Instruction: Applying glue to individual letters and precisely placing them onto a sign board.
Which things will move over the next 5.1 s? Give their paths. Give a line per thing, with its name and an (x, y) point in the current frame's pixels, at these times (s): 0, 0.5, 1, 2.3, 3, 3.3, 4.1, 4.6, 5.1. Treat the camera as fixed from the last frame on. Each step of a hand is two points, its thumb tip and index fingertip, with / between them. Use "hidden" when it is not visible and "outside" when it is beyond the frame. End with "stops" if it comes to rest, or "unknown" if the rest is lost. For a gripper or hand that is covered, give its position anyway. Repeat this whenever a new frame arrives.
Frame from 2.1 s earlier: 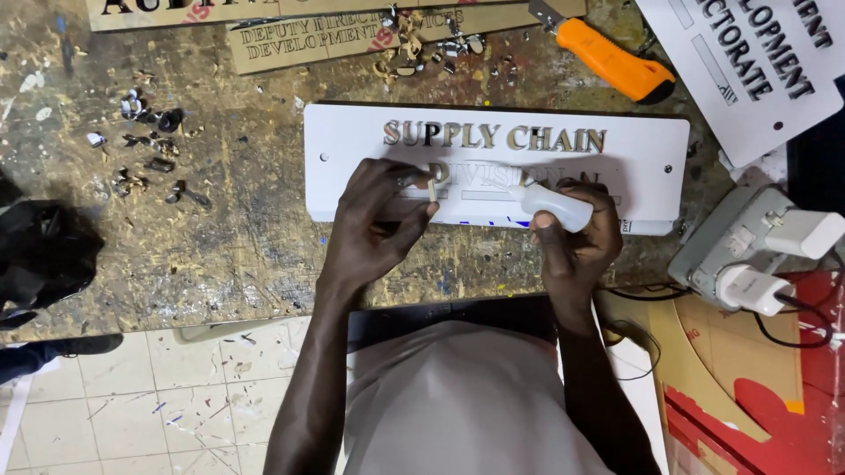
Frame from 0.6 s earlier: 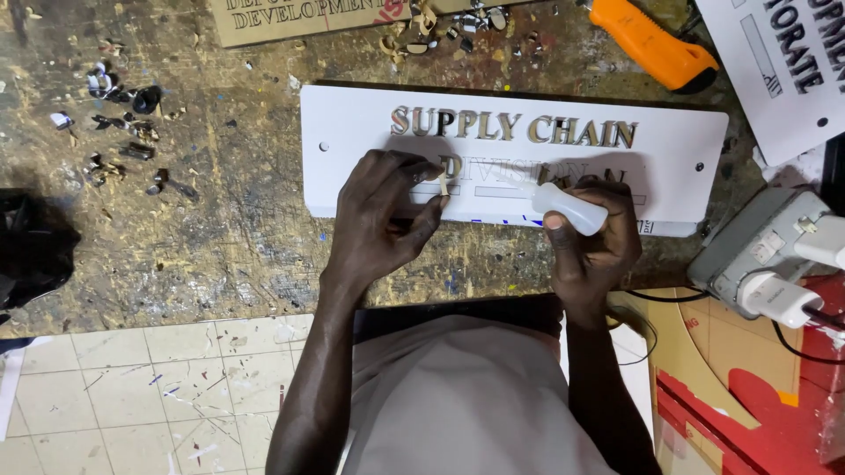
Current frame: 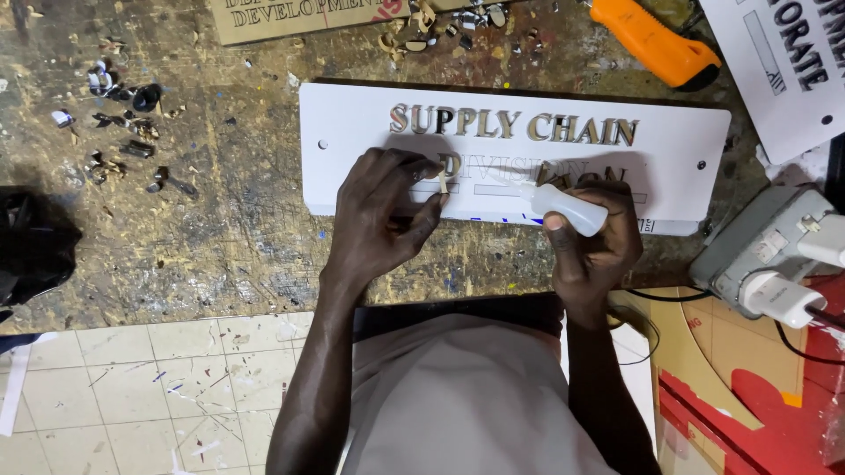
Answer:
translucent glue bottle: (569, 208) (570, 213) (581, 211) (602, 45) stops
gold letter I: (442, 182) (444, 184) (443, 183) (478, 196) (473, 202) (481, 187) (464, 167) stops
left hand: (438, 197)/(439, 171) (438, 194)/(440, 171) (437, 198)/(439, 172) (466, 214)/(475, 191) (460, 221)/(464, 196) (449, 209)/(448, 194) (426, 172)/(439, 163) (417, 169)/(430, 164) (414, 171)/(424, 165)
right hand: (551, 214)/(575, 202) (552, 217)/(572, 204) (571, 223)/(592, 206) (487, 215)/(491, 183) (481, 211)/(482, 188) (490, 198)/(486, 173) (476, 175)/(464, 147) stops

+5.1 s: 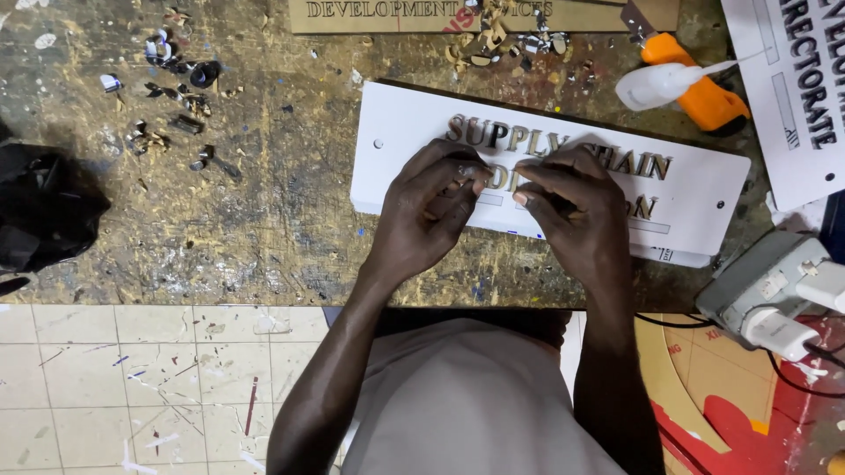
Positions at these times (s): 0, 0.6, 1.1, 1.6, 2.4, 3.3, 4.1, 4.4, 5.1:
left hand: (478, 182)/(494, 178) (477, 180)/(493, 178) (477, 177)/(494, 175) (476, 178)/(493, 176) (479, 178)/(495, 178) (491, 205)/(512, 192) stops
right hand: (523, 190)/(518, 162) (521, 188)/(517, 161) (523, 189)/(518, 163) (522, 186)/(517, 160) (525, 188)/(517, 160) (525, 191)/(519, 165) (530, 191)/(518, 167) (529, 189)/(517, 169) (517, 204)/(516, 197)

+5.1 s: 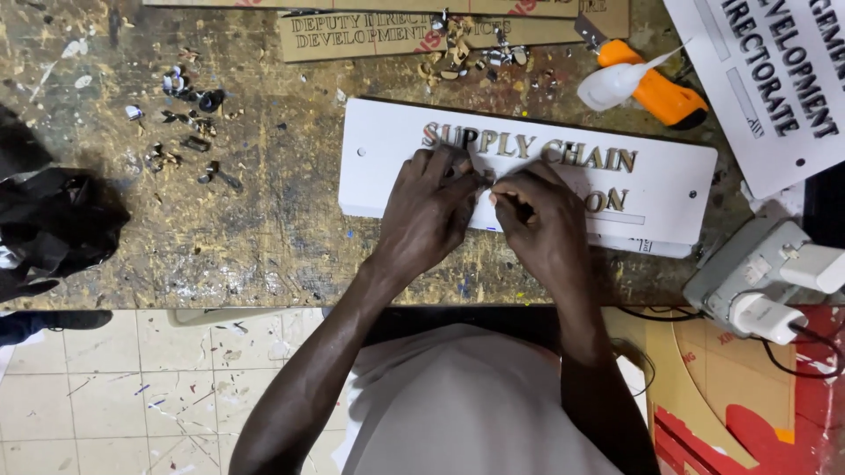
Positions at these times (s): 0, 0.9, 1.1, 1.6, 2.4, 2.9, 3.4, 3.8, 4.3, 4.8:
left hand: (468, 198)/(482, 190) (471, 195)/(482, 188) (470, 194)/(487, 179) (480, 211)/(494, 178) (475, 213)/(486, 188) (473, 205)/(483, 188) (468, 203)/(485, 182) (477, 203)/(490, 181) (484, 198)/(493, 176) (485, 197)/(495, 173)
right hand: (492, 199)/(490, 193) (497, 194)/(493, 191) (495, 197)/(491, 189) (504, 211)/(489, 196) (507, 216)/(484, 202) (502, 206)/(484, 189) (516, 213)/(500, 198) (512, 212)/(498, 195) (509, 204)/(502, 195) (503, 201)/(498, 199)

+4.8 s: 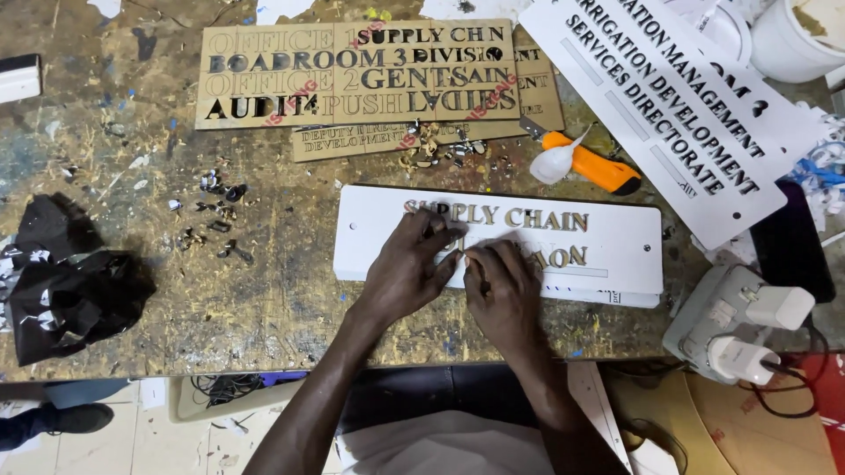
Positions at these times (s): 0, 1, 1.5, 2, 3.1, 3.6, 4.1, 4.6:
gold letter V: (539, 259) (539, 259) (539, 259) (539, 259) (539, 259) (539, 259) (477, 230) (458, 236)
left hand: (456, 255)/(463, 235) (455, 255)/(463, 233) (425, 255)/(415, 201) (375, 242)/(370, 220) (490, 272)/(501, 255) (524, 263)/(527, 244) (489, 237)/(489, 222) (465, 245)/(469, 226)
right hand: (472, 258)/(466, 255) (468, 258)/(460, 253) (497, 280)/(538, 237) (495, 265)/(558, 222) (553, 253)/(601, 216) (589, 236)/(602, 206) (542, 254)/(542, 237) (510, 254)/(504, 236)

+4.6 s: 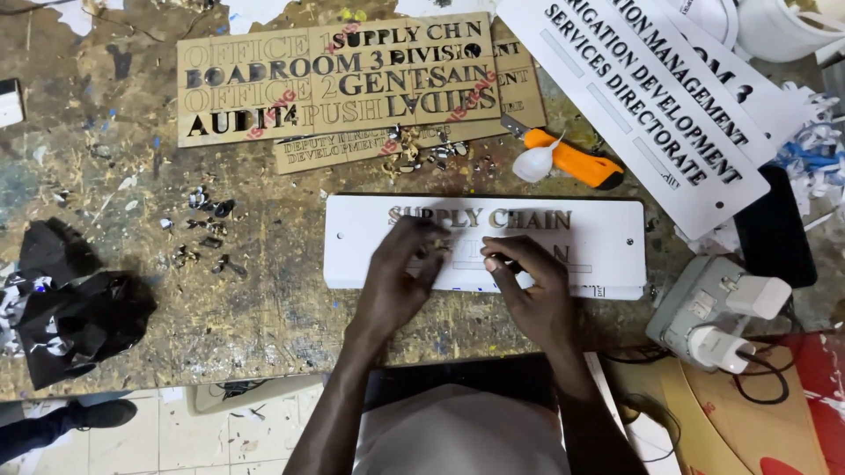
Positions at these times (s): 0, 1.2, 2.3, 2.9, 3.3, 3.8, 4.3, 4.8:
translucent glue bottle: (535, 162) (535, 162) (568, 226) (533, 275) (532, 271) stops
gold letter V: (440, 244) (457, 276) (439, 246) stops
left hand: (447, 253)/(449, 235) (455, 289)/(453, 270) (438, 261)/(432, 242) stops
right hand: (490, 260)/(483, 243) (470, 270)/(465, 263) (558, 239)/(573, 205) (523, 279)/(538, 266) (520, 277)/(537, 261) stops

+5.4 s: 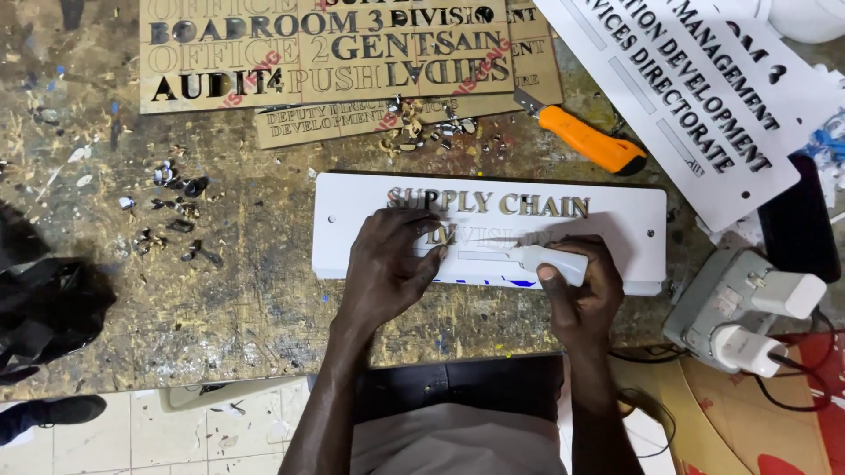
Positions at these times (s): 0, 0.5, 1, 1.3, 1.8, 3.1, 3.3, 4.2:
translucent glue bottle: (552, 263) (556, 262) (562, 257) (562, 257) (565, 256) (556, 152) stops
gold letter V: (444, 235) (445, 235) (449, 235) (448, 235) (446, 236) (479, 249) (478, 246) (471, 229)
left hand: (442, 250)/(439, 228) (444, 249)/(441, 227) (446, 249)/(442, 226) (446, 249)/(441, 227) (446, 251)/(441, 229) (473, 262)/(470, 239) (473, 261)/(469, 239) (465, 247)/(464, 223)
right hand: (546, 266)/(556, 254) (550, 259)/(559, 248) (556, 254)/(563, 247) (553, 256)/(562, 250) (554, 259)/(566, 248) (502, 244)/(491, 242) (498, 244)/(487, 241) (491, 227)/(486, 228)

